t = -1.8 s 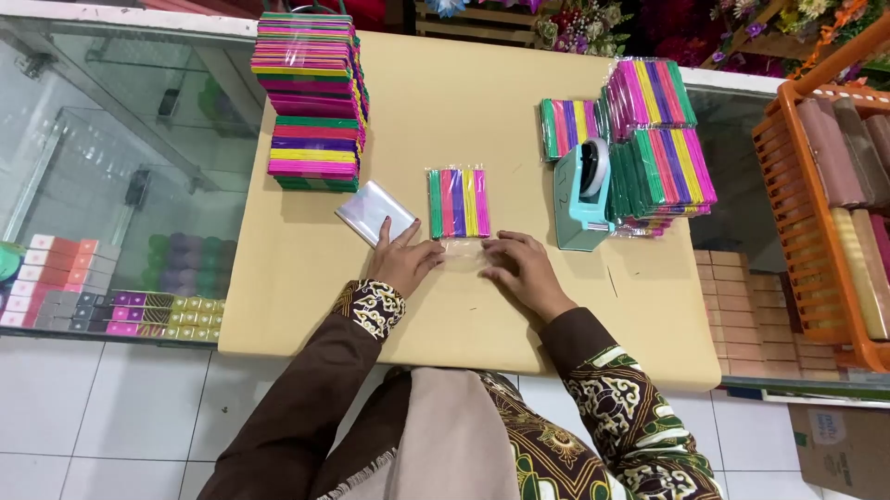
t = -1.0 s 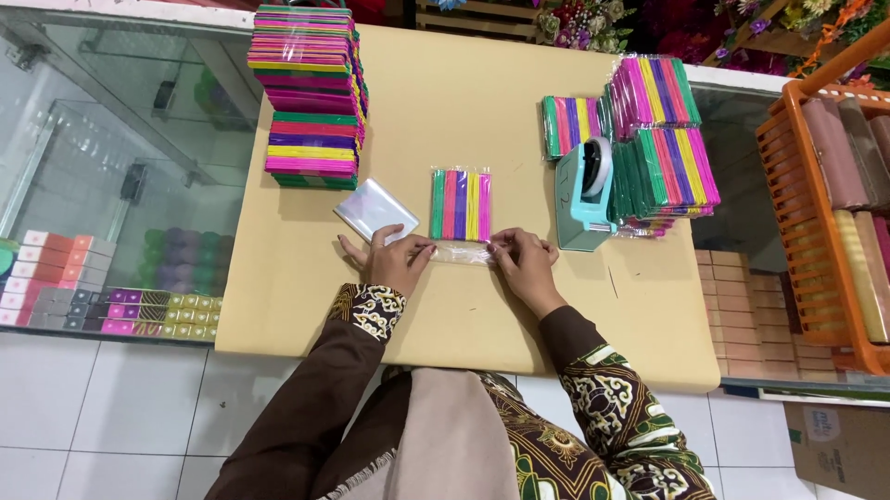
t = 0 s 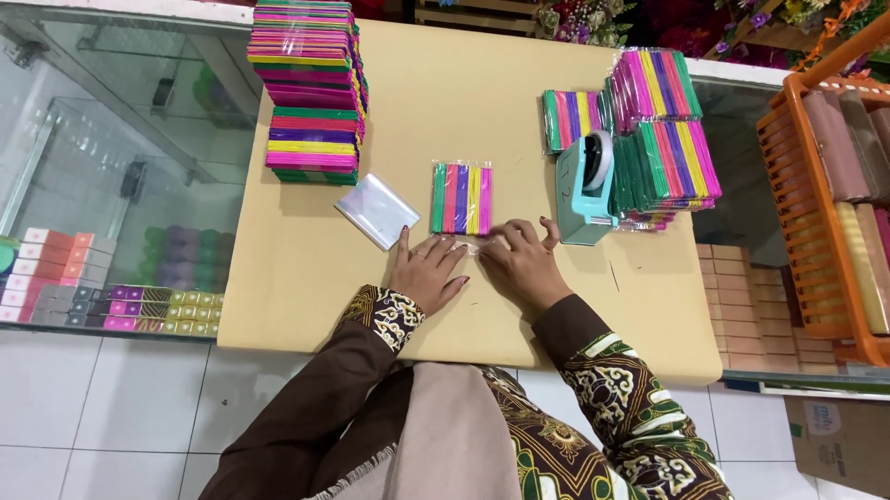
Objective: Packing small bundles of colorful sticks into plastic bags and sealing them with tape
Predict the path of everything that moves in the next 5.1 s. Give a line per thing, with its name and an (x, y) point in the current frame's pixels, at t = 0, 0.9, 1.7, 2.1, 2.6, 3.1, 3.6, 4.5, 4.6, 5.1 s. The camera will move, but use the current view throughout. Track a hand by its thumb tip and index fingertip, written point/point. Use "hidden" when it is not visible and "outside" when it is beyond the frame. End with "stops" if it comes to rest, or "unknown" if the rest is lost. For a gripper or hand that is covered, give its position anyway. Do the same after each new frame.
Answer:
bagged bundle of colorful sticks: (462, 200) (469, 214) (473, 222) (476, 216) (476, 213) (478, 211) (478, 227) stops
left hand: (467, 277)/(466, 248) (443, 241)/(442, 241) (462, 237)/(451, 225) (485, 285)/(477, 249) (487, 293)/(475, 250) (492, 288)/(477, 244) (474, 275)/(467, 251) (460, 270)/(451, 242) (463, 271)/(449, 245) (468, 266)/(444, 248)
right hand: (483, 255)/(485, 251) (500, 253)/(496, 248) (502, 246)/(500, 245) (500, 241)/(506, 236) (493, 237)/(494, 243) (499, 227)/(498, 213) (502, 228)/(509, 203) (457, 240)/(462, 231) (457, 238)/(461, 227) (460, 237)/(454, 232)

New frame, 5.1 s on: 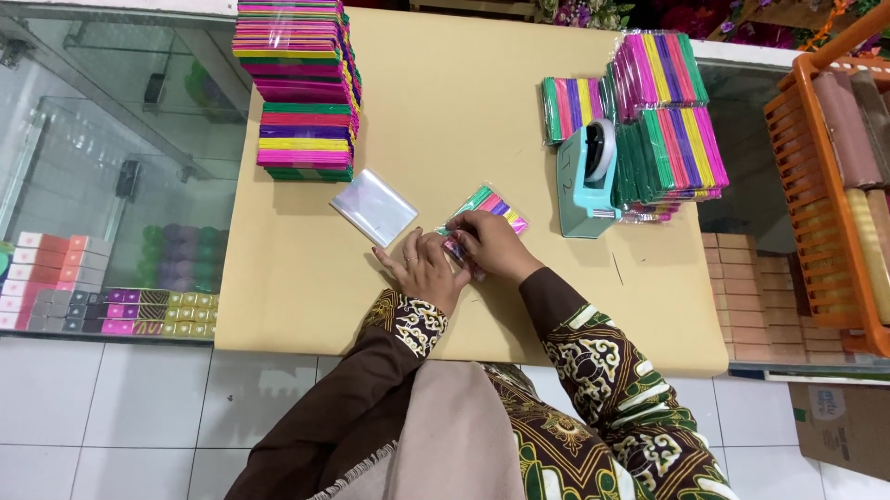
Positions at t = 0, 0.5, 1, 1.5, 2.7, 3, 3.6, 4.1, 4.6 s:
left hand: (468, 263)/(443, 245) (464, 268)/(444, 247) (463, 261)/(440, 247) (464, 255)/(453, 245) (468, 259)/(459, 239) (463, 262)/(454, 243) (485, 286)/(459, 239) (479, 275)/(461, 235) (467, 253)/(461, 237)
right hand: (459, 234)/(453, 229) (456, 239)/(456, 236) (458, 233)/(458, 232) (470, 227)/(479, 224) (472, 251)/(474, 246) (461, 242)/(474, 249) (464, 252)/(471, 252) (472, 244)/(472, 241) (472, 237)/(482, 238)

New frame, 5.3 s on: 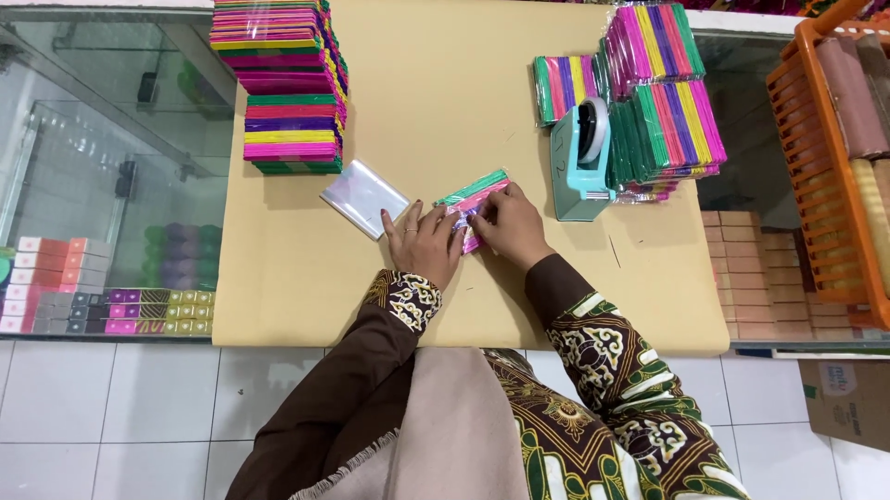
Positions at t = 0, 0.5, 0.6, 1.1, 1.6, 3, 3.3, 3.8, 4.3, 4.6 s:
bagged bundle of colorful sticks: (478, 210) (488, 213) (489, 214) (490, 217) (491, 216) (483, 212) (482, 212) (486, 212) (491, 220) (480, 241)
left hand: (461, 228)/(457, 217) (461, 227)/(458, 214) (463, 228)/(461, 215) (463, 228)/(462, 218) (463, 229)/(462, 217) (466, 225)/(465, 214) (467, 226)/(465, 214) (466, 228)/(468, 210) (477, 261)/(476, 238) (454, 243)/(449, 230)
right hand: (475, 218)/(485, 215) (602, 200)/(606, 195) (611, 203)/(618, 192) (604, 182)/(601, 188) (608, 206)/(605, 210) (481, 211)/(487, 213) (478, 212)/(488, 214) (490, 238)/(509, 212) (624, 204)/(621, 196) (605, 191)/(600, 188)

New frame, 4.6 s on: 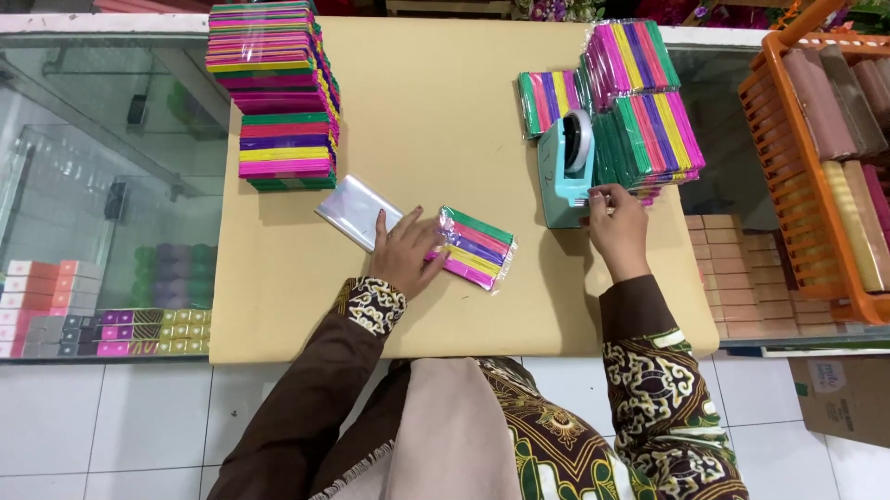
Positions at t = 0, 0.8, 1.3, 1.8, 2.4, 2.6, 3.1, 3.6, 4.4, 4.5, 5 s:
bagged bundle of colorful sticks: (473, 249) (473, 248) (478, 249) (475, 248) (474, 250) (474, 251) (472, 249) (475, 251) (458, 216) stops
left hand: (448, 251)/(442, 239) (437, 246)/(444, 230) (445, 248)/(447, 224) (462, 271)/(462, 246) (466, 276)/(460, 250) (466, 277)/(460, 250) (467, 280)/(459, 250) (472, 272)/(453, 213) (460, 289)/(442, 232) (468, 298)/(453, 238) (472, 297)/(453, 241)
right hand: (592, 197)/(587, 194) (599, 191)/(598, 195) (586, 216)/(587, 220) (482, 226)/(479, 221) (465, 223)/(463, 219) (465, 225)/(463, 221) (461, 226)/(465, 211) (462, 232)/(476, 207) (493, 227)/(497, 190) (503, 214)/(508, 190) (590, 194)/(589, 192)

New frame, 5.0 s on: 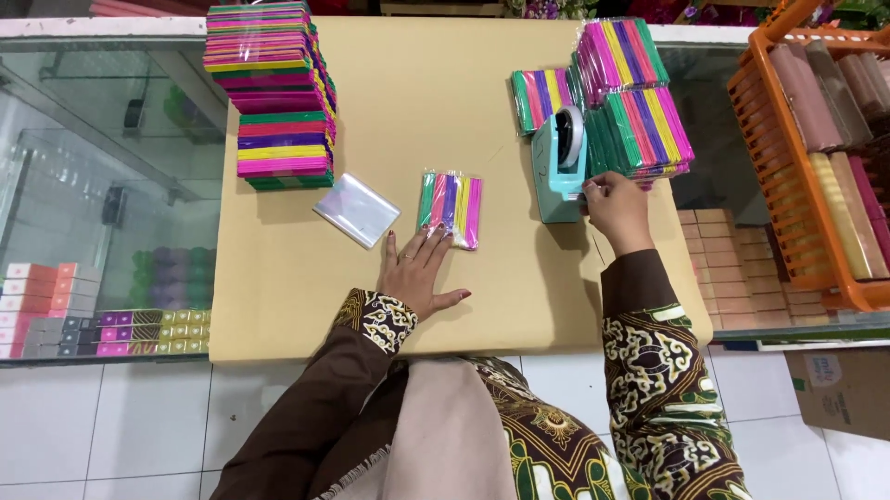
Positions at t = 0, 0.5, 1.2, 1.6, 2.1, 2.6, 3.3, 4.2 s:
left hand: (469, 292)/(449, 237) (467, 290)/(447, 238) (468, 290)/(460, 240) (468, 292)/(458, 245) (469, 292)/(456, 248) (468, 292)/(454, 248) (476, 282)/(453, 218) (429, 252)/(427, 211)
right hand: (584, 188)/(583, 187) (585, 185)/(585, 189) (529, 228)/(527, 230) (461, 229)/(459, 226) (464, 229)/(463, 227) (460, 229)/(465, 228) (469, 235)/(481, 224) (469, 249)/(470, 207)

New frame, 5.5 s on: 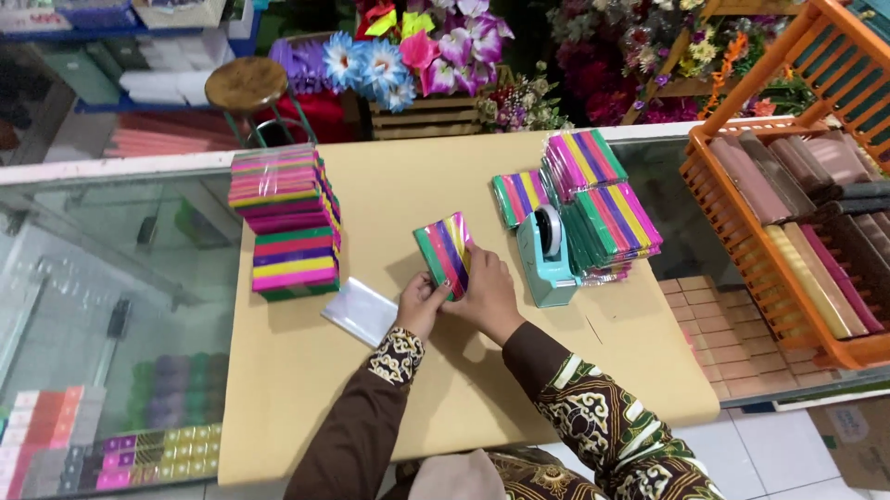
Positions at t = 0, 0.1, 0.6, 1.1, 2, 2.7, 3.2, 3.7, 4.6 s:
bagged bundle of colorful sticks: (446, 254) (442, 250) (486, 174) (520, 177) (521, 193) stops
empty clear plastic bag: (362, 311) (362, 311) (362, 311) (362, 311) (361, 305) (363, 301) (369, 300) (366, 308) (388, 290)
left hand: (451, 282)/(445, 275) (446, 274)/(442, 271) (419, 319)/(410, 298) (414, 315)/(412, 300) (375, 337)/(338, 304) (406, 334)/(392, 304) (406, 336)/(379, 296) (398, 333)/(386, 295) (393, 331)/(368, 324)
right hand: (439, 302)/(467, 246) (436, 294)/(464, 244) (470, 211)/(498, 176) (499, 211)/(529, 180) (371, 316)/(378, 294) (385, 302)/(393, 282) (396, 289)/(393, 283) (387, 310)/(383, 305) (415, 281)/(409, 287)

